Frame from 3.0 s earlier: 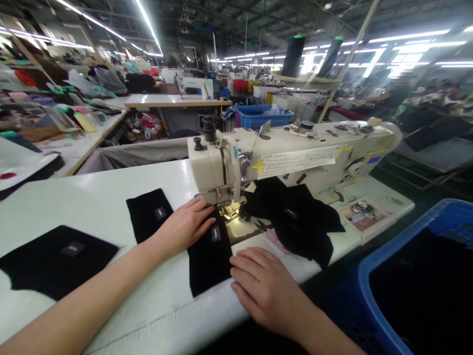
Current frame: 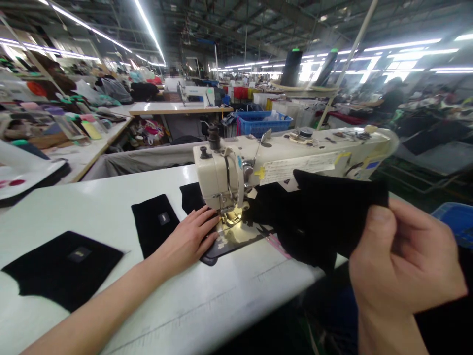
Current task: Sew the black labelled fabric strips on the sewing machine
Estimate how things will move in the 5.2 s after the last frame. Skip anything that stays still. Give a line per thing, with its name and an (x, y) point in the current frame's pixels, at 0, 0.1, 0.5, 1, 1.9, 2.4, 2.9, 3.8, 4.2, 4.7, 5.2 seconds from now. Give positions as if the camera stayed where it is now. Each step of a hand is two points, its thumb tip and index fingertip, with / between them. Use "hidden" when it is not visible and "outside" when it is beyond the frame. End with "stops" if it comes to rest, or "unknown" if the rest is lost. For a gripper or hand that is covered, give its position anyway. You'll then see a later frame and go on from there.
black labelled fabric piece: (194, 200) (191, 200) (162, 216) (154, 228) stops
black labelled fabric piece: (338, 209) (333, 221) (299, 281) (236, 282) (215, 299) (216, 294) (218, 293) (216, 280) (217, 278) (216, 277) (215, 272)
left hand: (216, 233)/(221, 221) (216, 234)/(221, 220) (197, 248)/(194, 235) (200, 214)/(230, 245) (213, 239)/(217, 232) (225, 226)/(220, 234) (226, 228)/(221, 230) (223, 237)/(226, 228) (222, 236)/(227, 227) (221, 236)/(226, 227) (220, 232)/(224, 225)
right hand: (365, 209)/(367, 193) (365, 214)/(367, 199) (270, 242)/(253, 260) (273, 258)/(263, 255) (244, 319)/(237, 301) (232, 320)/outside (250, 328)/(241, 318) (255, 317)/(241, 312) (252, 310)/(240, 307) (250, 310)/(239, 307) (248, 307)/(236, 306)

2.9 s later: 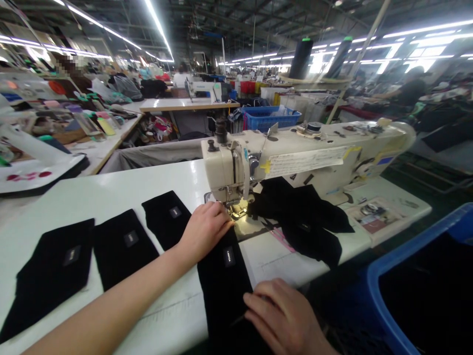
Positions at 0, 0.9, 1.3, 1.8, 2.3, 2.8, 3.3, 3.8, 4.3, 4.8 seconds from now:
black labelled fabric piece: (224, 279) (224, 262) (224, 260) (224, 258) (221, 257) (219, 244) (218, 231) (215, 213) (210, 201) (205, 191)
left hand: (232, 220)/(227, 222) (229, 229)/(232, 220) (228, 228)/(233, 220) (228, 228)/(232, 220) (226, 224)/(231, 217) (230, 297)/(243, 288) (233, 293)/(240, 274) (231, 262)/(236, 246) (226, 241)/(232, 229) (225, 226)/(229, 216)
right hand: (253, 312)/(245, 303) (258, 302)/(245, 298) (256, 296)/(245, 293) (254, 296)/(243, 293) (252, 293)/(240, 291) (251, 299)/(238, 289) (245, 282)/(235, 269) (238, 252)/(232, 245) (238, 237)/(234, 232) (287, 219)/(283, 211)

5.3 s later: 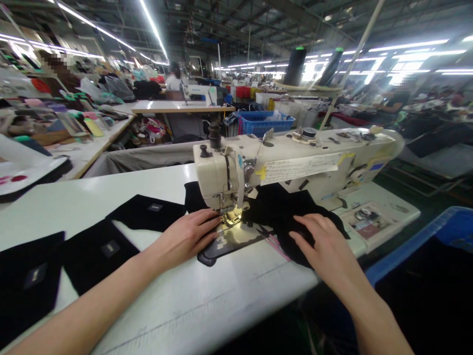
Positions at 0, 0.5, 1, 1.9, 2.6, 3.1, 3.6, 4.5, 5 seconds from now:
black labelled fabric piece: (196, 198) (196, 197) (194, 195) (158, 220) stops
black labelled fabric piece: hidden (310, 209) (301, 207) (332, 212) (231, 273) (214, 282) (216, 299) (217, 281) (216, 276)
left hand: (217, 232)/(224, 222) (217, 231)/(223, 222) (215, 231)/(223, 219) (198, 268)/(209, 253) (225, 240)/(225, 243) (221, 230)/(218, 224) (222, 227)/(221, 233) (220, 237)/(227, 231) (219, 234)/(226, 227)
right hand: (294, 229)/(294, 219) (309, 214)/(304, 210) (309, 216)/(299, 209) (363, 199)/(353, 197) (252, 287)/(249, 290) (238, 335)/(246, 341) (233, 322)/outside (249, 310)/(238, 304) (251, 308)/(238, 302)

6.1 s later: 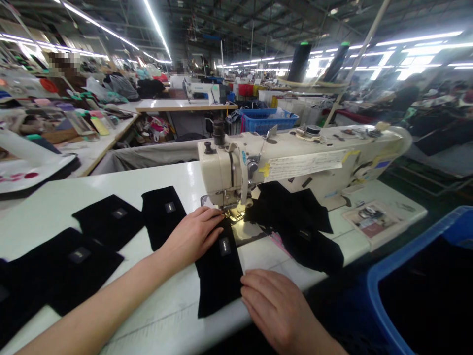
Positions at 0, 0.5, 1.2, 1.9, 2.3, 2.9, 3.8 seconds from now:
black labelled fabric piece: (220, 264) (221, 263) (216, 237) (212, 219) (209, 210) (202, 196) (201, 192)
left hand: (222, 227)/(228, 222) (222, 251)/(233, 240) (230, 298)/(242, 281) (226, 267)/(235, 254) (222, 252)/(232, 240) (219, 232)/(227, 225) (218, 226)/(227, 220)
right hand: (250, 300)/(239, 294) (250, 299)/(238, 291) (246, 286)/(236, 281) (238, 255)/(236, 256) (238, 244)/(233, 243) (283, 221)/(277, 216) (289, 216)/(286, 221)

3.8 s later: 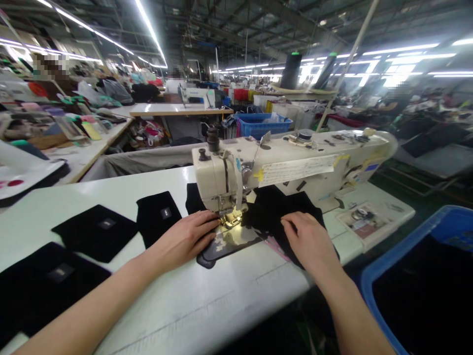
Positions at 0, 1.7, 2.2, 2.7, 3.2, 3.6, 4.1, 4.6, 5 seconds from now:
black labelled fabric piece: (196, 198) (167, 215) stops
black labelled fabric piece: hidden (214, 300) (215, 297) (218, 292) (215, 282) stops
left hand: (214, 233)/(223, 226) (212, 240)/(211, 233) (222, 231)/(220, 238) (220, 242)/(225, 238) (217, 234)/(225, 231) stops

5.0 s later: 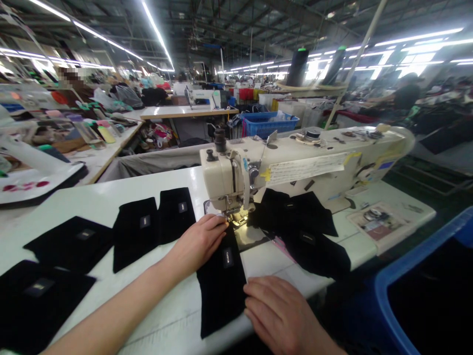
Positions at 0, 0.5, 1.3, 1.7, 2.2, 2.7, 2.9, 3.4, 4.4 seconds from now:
black labelled fabric piece: (222, 278) (222, 278) (222, 273) (220, 252) (218, 235) (214, 220) (213, 215) (205, 202) (199, 196)
left hand: (225, 233)/(232, 228) (225, 233)/(232, 229) (221, 235)/(231, 227) (233, 328)/(250, 312) (230, 294)/(242, 275) (228, 267)/(238, 253) (227, 257)/(235, 245) (225, 237)/(232, 230) (222, 234)/(228, 221)
right hand: (252, 308)/(244, 305) (252, 307)/(244, 304) (251, 309)/(242, 303) (251, 305)/(242, 298) (244, 276)/(236, 270) (239, 252)/(238, 252) (241, 247)/(239, 248) (272, 232)/(265, 229) (297, 222)/(290, 215)

